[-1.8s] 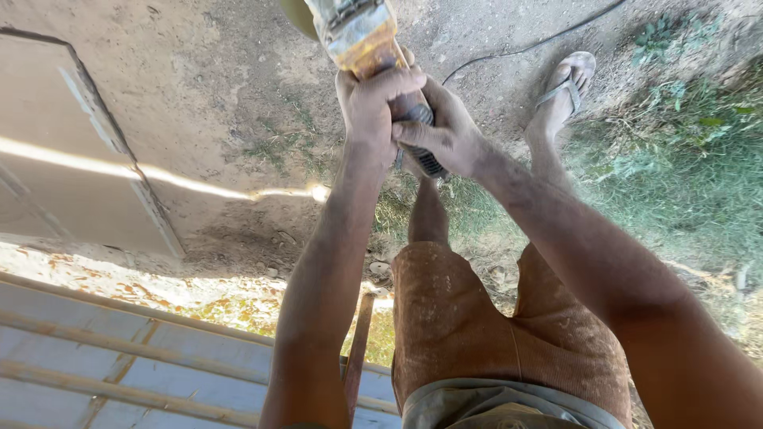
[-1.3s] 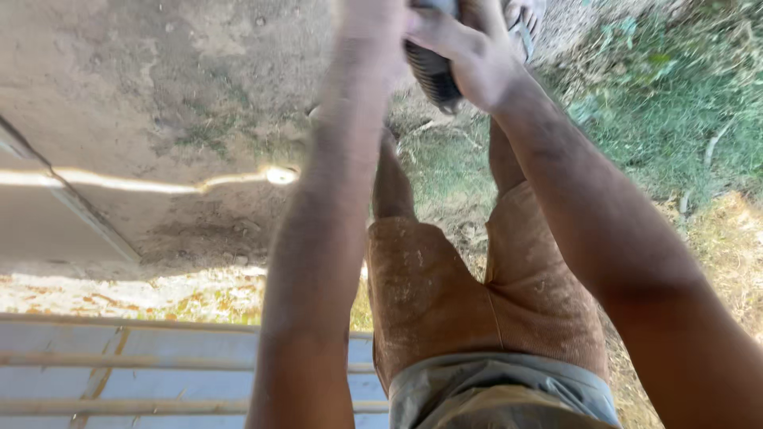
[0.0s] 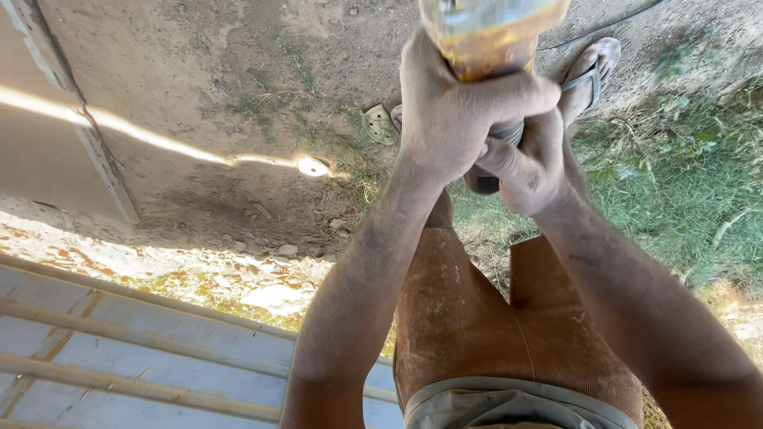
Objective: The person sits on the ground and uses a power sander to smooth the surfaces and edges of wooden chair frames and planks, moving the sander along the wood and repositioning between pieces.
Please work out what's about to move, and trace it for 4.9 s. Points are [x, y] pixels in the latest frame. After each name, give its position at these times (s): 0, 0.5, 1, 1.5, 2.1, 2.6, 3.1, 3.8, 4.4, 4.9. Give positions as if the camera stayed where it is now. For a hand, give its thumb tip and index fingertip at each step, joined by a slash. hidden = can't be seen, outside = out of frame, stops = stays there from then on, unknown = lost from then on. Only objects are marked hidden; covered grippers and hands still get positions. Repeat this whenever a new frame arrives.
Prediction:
corded angle grinder with sanding disc: [491, 60] [579, 28] [531, 153] outside hidden hidden hidden hidden hidden hidden
left hand: [523, 90]/[515, 57] [636, 25]/outside [560, 217]/[555, 172] outside unknown
right hand: [479, 150]/[469, 104] [561, 108]/[553, 74] [499, 265]/[502, 225] outside outside unknown

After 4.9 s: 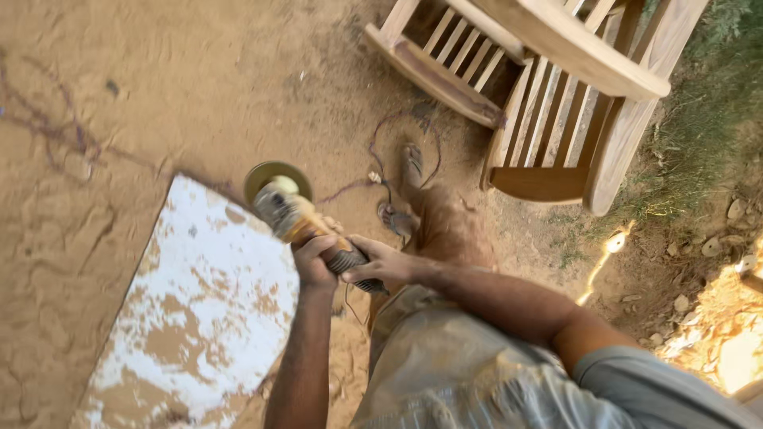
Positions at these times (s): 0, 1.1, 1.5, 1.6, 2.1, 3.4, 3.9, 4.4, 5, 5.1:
corded angle grinder with sanding disc: [312, 232] [418, 94] [394, 76] [396, 75] [463, 131] [492, 138] [485, 148] stops
left hand: [328, 239]/[317, 220] [428, 97]/[425, 95] [406, 80]/[404, 80] [406, 79]/[404, 79] [468, 139]/[466, 135] [497, 144]/[495, 142] [491, 155]/[488, 153] [487, 164]/[485, 163] [491, 157]/[488, 155] [491, 156]/[489, 154]
right hand: [352, 271]/[346, 238] [416, 111]/[413, 112] [397, 98]/[395, 97] [397, 96]/[395, 96] [453, 142]/[449, 142] [483, 144]/[475, 144] [478, 155]/[470, 155] [475, 164]/[466, 163] [477, 157]/[468, 157] [477, 157]/[469, 156]

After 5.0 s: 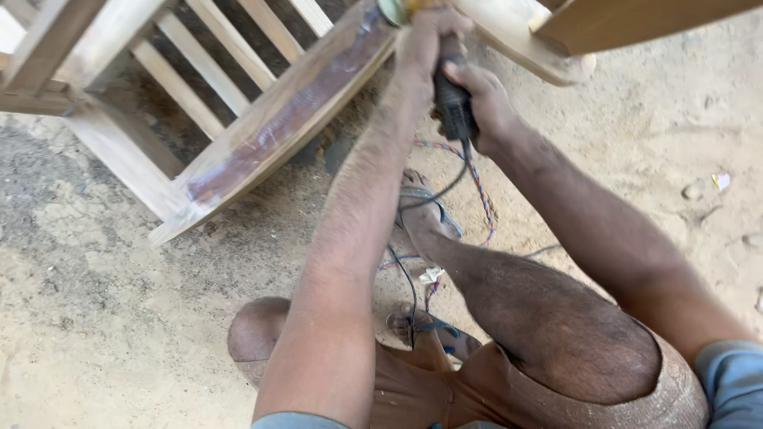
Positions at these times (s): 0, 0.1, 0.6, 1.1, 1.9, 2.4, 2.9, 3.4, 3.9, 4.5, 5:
corded angle grinder with sanding disc: [441, 43] [445, 48] [438, 43] [406, 57] [424, 34] outside outside [155, 75] [161, 69] [226, 60] [252, 29]
left hand: [469, 27]/[460, 31] [467, 25]/[459, 27] [468, 30]/[458, 33] [428, 48]/[420, 51] [444, 30]/[435, 32] outside outside [164, 50]/[164, 54] [166, 40]/[168, 44] [240, 36]/[236, 41] [265, 5]/[262, 11]
right hand: [456, 70]/[445, 86] [455, 67]/[444, 83] [448, 74]/[435, 87] [419, 88]/[408, 102] [425, 72]/[412, 81] outside [240, 14]/[245, 40] [162, 91]/[183, 110] [173, 80]/[195, 101] [249, 72]/[250, 84] [271, 44]/[279, 66]

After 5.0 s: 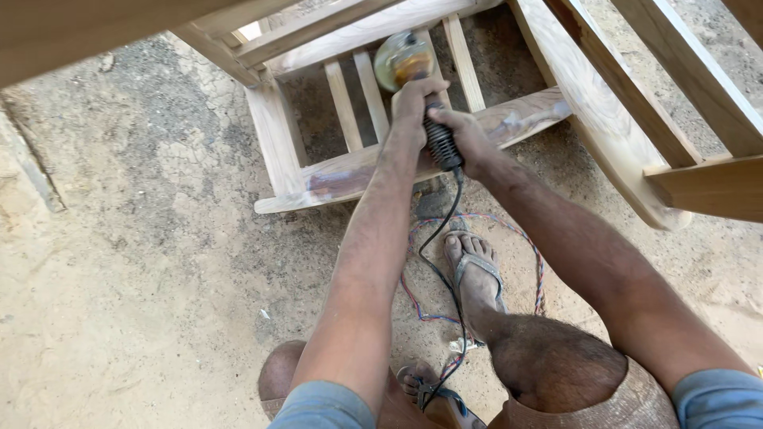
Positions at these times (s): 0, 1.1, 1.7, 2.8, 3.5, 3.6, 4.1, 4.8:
corded angle grinder with sanding disc: [422, 93] [363, 130] [474, 110] [381, 148] [415, 137] [393, 143] [411, 131] [431, 130]
left hand: [442, 82]/[435, 84] [379, 117]/[372, 119] [493, 119]/[485, 122] [398, 149]/[384, 141] [431, 148]/[424, 139] [408, 151]/[399, 142] [432, 128]/[424, 129] [447, 134]/[443, 134]
right hand: [433, 110]/[425, 125] [377, 143]/[373, 155] [479, 139]/[462, 148] [393, 174]/[388, 176] [417, 167]/[408, 172] [398, 171]/[392, 176] [425, 153]/[417, 164] [433, 154]/[423, 163]

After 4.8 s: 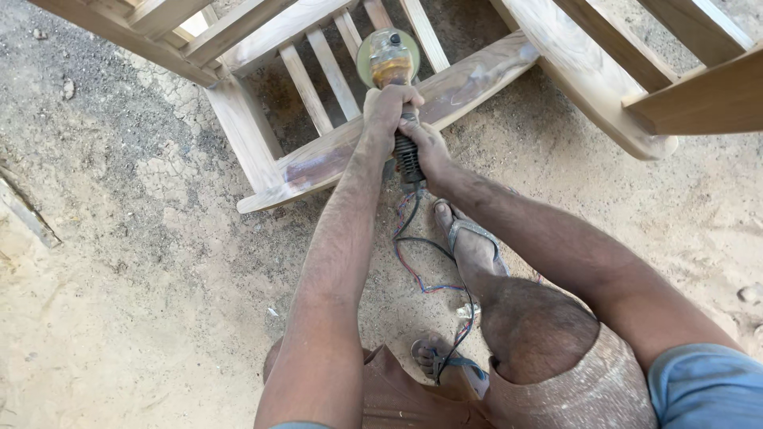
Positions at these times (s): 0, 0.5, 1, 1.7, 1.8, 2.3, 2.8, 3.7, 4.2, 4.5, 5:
corded angle grinder with sanding disc: [397, 98] [384, 77] [398, 92] [326, 124] [321, 118] [381, 76] [328, 113] [314, 180] [329, 193] [348, 194] [351, 200]
left hand: [413, 99]/[410, 100] [399, 77]/[398, 80] [414, 101]/[408, 102] [343, 114]/[338, 115] [338, 105]/[334, 108] [396, 71]/[396, 71] [342, 99]/[341, 104] [327, 165]/[323, 164] [342, 180]/[338, 180] [362, 183]/[358, 182] [369, 194]/[362, 192]
right hand: [403, 122]/[396, 135] [388, 101]/[381, 116] [400, 121]/[394, 132] [344, 139]/[345, 150] [342, 131]/[342, 144] [385, 95]/[376, 107] [347, 125]/[348, 141] [337, 203]/[336, 198] [350, 207]/[354, 212] [369, 209]/[372, 213] [368, 221]/[365, 224]

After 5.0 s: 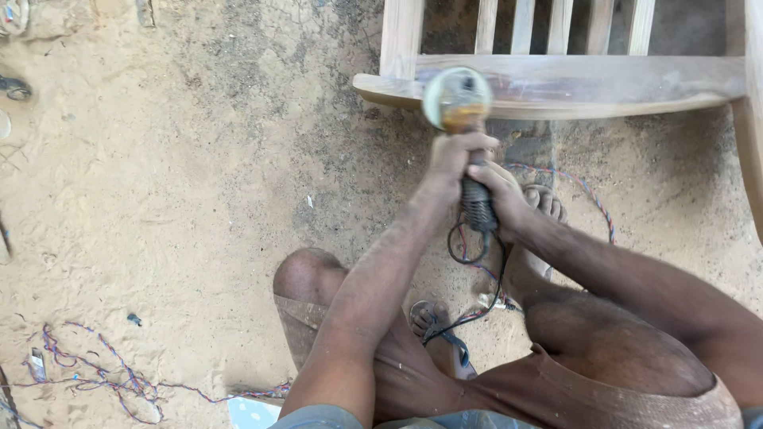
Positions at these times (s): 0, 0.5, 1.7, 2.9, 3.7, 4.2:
corded angle grinder with sanding disc: [466, 138] [460, 143] [716, 217] [725, 284] outside [714, 288]
left hand: [489, 141]/[480, 137] [484, 141]/[474, 141] [739, 235]/[727, 226] [754, 301]/[733, 293] outside [738, 315]/[725, 298]
right hand: [473, 166]/[462, 170] [477, 171]/[468, 176] [697, 242]/[662, 235] [711, 308]/[674, 291] outside/[740, 332] [692, 317]/[660, 299]

